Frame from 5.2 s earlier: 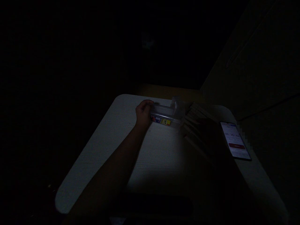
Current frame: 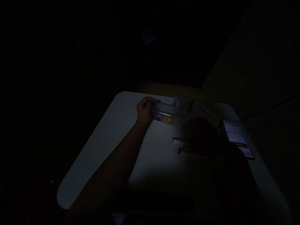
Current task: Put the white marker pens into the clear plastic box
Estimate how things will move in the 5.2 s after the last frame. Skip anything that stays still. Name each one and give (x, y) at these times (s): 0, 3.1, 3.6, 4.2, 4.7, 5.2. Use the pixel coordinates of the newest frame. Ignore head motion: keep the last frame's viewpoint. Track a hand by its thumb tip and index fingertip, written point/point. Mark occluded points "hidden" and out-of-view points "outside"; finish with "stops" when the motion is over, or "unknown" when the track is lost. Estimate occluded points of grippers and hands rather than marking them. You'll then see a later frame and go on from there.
white marker pen: hidden (202, 135) (213, 126) (202, 116) (198, 118) (193, 117)

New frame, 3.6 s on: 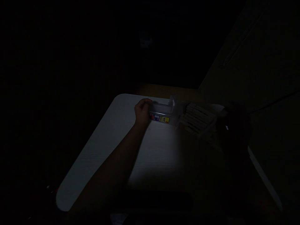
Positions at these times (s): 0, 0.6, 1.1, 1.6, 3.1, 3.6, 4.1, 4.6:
white marker pen: (210, 126) (199, 117) (196, 119) (191, 118) (179, 118) (176, 118) stops
right hand: (217, 119)/(222, 106) (219, 119)/(224, 116) (213, 120)/(214, 114) (209, 120)/(211, 116) (192, 122)/(193, 118) (188, 122)/(190, 116) stops

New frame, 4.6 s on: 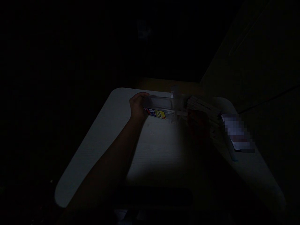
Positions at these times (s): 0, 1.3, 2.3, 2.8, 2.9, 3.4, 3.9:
white marker pen: (172, 112) (167, 112) (165, 111) (163, 109) stops
right hand: (186, 117)/(187, 109) (184, 122)/(179, 112) (185, 117)/(183, 114) (186, 123)/(185, 121) (187, 124)/(187, 122) (186, 126)/(184, 122) (205, 117)/(211, 103)

